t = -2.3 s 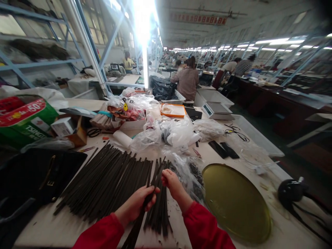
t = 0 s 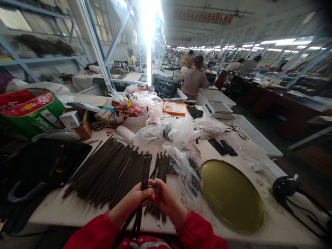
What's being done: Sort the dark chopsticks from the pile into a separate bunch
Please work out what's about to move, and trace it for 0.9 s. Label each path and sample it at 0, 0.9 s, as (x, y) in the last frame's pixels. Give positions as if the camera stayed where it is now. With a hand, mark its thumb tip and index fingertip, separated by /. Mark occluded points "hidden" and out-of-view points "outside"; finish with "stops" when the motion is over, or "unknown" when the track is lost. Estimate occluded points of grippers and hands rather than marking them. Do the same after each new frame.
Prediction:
handful of dark sticks: (140, 204) (139, 194)
left hand: (155, 188)/(156, 185) (152, 185)/(149, 185)
right hand: (156, 178)/(153, 187) (152, 186)/(151, 187)

